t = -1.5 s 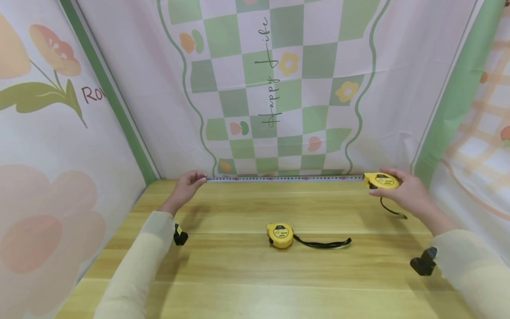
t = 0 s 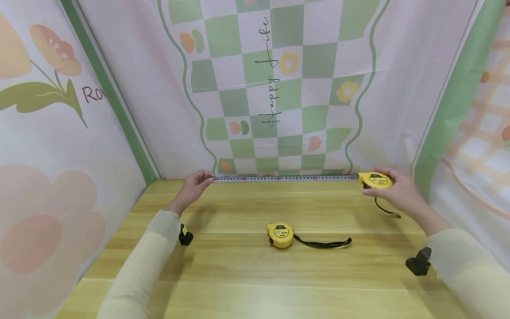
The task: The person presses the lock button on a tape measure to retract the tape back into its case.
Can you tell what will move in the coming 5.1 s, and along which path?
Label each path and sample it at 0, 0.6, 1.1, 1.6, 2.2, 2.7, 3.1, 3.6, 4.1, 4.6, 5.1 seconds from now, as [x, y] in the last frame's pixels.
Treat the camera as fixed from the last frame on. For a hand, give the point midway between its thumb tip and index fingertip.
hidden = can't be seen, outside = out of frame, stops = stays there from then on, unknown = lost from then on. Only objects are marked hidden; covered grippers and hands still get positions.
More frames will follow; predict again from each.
yellow tape measure with black strap: [375, 181] [374, 180] [373, 180] [372, 181] [370, 182] [366, 182] [365, 183] [364, 182] [362, 183] stops
left hand: [224, 179] [226, 178] [229, 178] [229, 178] [231, 179] [232, 180] [233, 180] [235, 180] [236, 180] stops
right hand: [380, 179] [378, 178] [377, 178] [376, 179] [373, 179] [370, 179] [370, 180] [368, 180] [366, 181] [364, 181] [361, 180]

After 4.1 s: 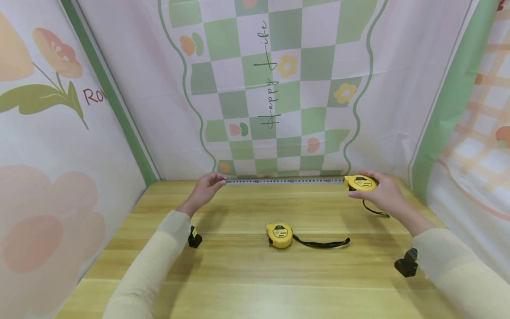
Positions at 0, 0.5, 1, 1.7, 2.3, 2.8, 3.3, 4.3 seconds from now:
yellow tape measure with black strap: [361, 183] [359, 184] [357, 184] [355, 184] [351, 184] [348, 183] [347, 183] [342, 184]
left hand: [236, 181] [238, 182] [240, 182] [242, 182] [243, 183] [246, 183] [248, 182] [250, 183]
right hand: [365, 181] [363, 181] [360, 181] [359, 181] [355, 181] [352, 181] [350, 181] [347, 182]

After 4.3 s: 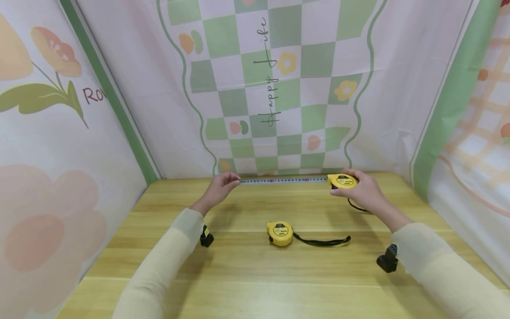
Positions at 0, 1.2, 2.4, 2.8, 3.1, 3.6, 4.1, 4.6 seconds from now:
yellow tape measure with black strap: [343, 182] [338, 181] [331, 182] [328, 182] [327, 183] [322, 183] stops
left hand: [251, 181] [252, 181] [258, 182] [260, 182] [262, 182] [266, 183] stops
right hand: [347, 180] [342, 179] [336, 180] [333, 181] [332, 181] [327, 181] [326, 181] [323, 182]

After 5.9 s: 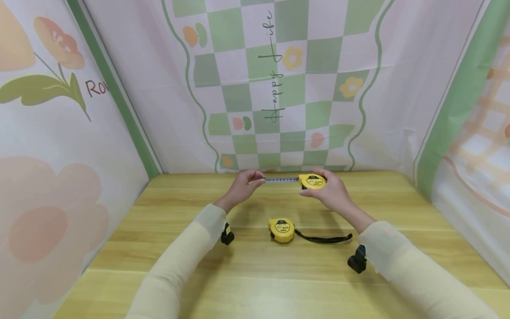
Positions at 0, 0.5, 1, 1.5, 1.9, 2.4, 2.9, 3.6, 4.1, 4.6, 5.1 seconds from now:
yellow tape measure with black strap: [312, 182] [311, 182] [309, 183] [307, 183] [304, 183] [302, 184] [300, 185] [298, 185] [296, 187] stops
left hand: [276, 180] [279, 180] [281, 181] [284, 181] [286, 182] [290, 182] [294, 183] [294, 183] [296, 184] [296, 187] [296, 189]
right hand: [316, 179] [315, 180] [313, 181] [310, 181] [309, 181] [306, 182] [305, 183] [302, 184] [301, 185] stops

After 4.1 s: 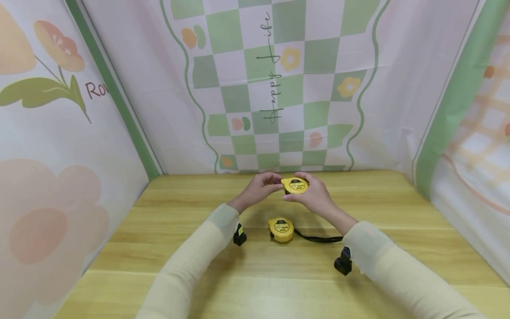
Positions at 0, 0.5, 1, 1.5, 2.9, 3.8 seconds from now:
yellow tape measure with black strap: [295, 186] [294, 187] [293, 187] [291, 189] [284, 200] [283, 204]
left hand: [294, 184] [295, 186] [295, 189] [294, 191] [286, 199] [286, 204]
right hand: [299, 184] [299, 186] [298, 187] [297, 188] [292, 199] [292, 204]

